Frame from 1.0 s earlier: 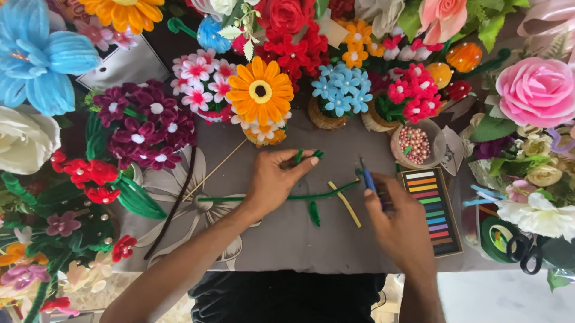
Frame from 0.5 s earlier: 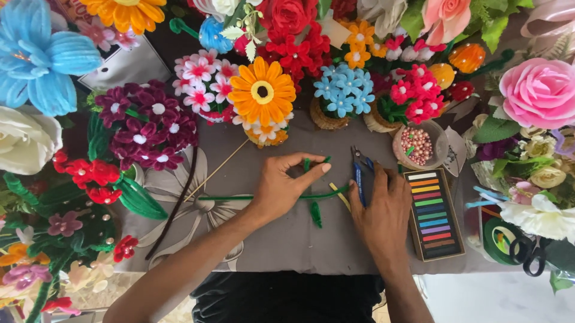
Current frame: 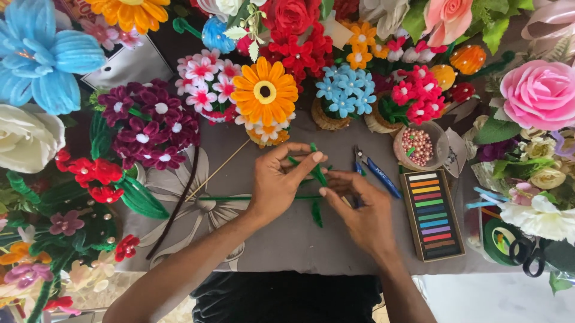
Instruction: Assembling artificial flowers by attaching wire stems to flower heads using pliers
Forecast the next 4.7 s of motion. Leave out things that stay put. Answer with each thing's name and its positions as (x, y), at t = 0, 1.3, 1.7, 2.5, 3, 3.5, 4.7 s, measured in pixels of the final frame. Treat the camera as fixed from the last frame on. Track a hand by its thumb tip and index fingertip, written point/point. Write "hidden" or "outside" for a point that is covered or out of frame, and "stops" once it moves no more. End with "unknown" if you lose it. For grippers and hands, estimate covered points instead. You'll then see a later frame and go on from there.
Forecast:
green pipe cleaner leaf: (318, 170) (322, 190) (326, 179) (323, 154) (324, 154) (324, 169) (330, 180)
left hand: (322, 156)/(319, 148) (336, 183)/(336, 180) (333, 185)/(336, 182) (329, 159)/(327, 151) (329, 162)/(328, 156) (329, 174)/(330, 168) (320, 184)/(322, 183)
right hand: (322, 193)/(325, 175) (344, 168)/(346, 168) (342, 162)/(343, 163) (320, 181)/(316, 179) (320, 179)/(316, 182) (339, 181)/(337, 174) (341, 181)/(343, 177)

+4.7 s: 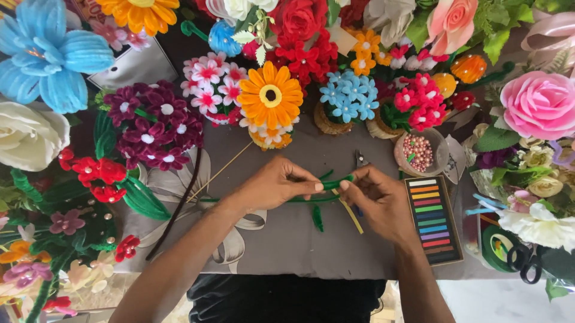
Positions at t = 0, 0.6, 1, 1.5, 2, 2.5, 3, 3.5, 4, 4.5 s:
green pipe cleaner leaf: (332, 185) (323, 194) (322, 194) (326, 177) (326, 177) (328, 176) (327, 175) (328, 176) (298, 208) (326, 172)
left hand: (322, 189)/(324, 188) (318, 200)/(319, 198) (316, 197)/(318, 199) (327, 185)/(328, 172) (327, 181)/(329, 174) (316, 175)/(318, 174) (315, 173)/(317, 172) (316, 176)/(318, 173) (322, 198)/(325, 199) (322, 175)/(327, 178)
right hand: (343, 186)/(345, 182) (332, 199)/(323, 193) (333, 198)/(325, 194) (342, 189)/(338, 185) (342, 187)/(339, 184) (346, 185)/(345, 179) (349, 185)/(345, 180) (350, 187)/(344, 182) (340, 203)/(330, 195) (352, 192)/(379, 173)

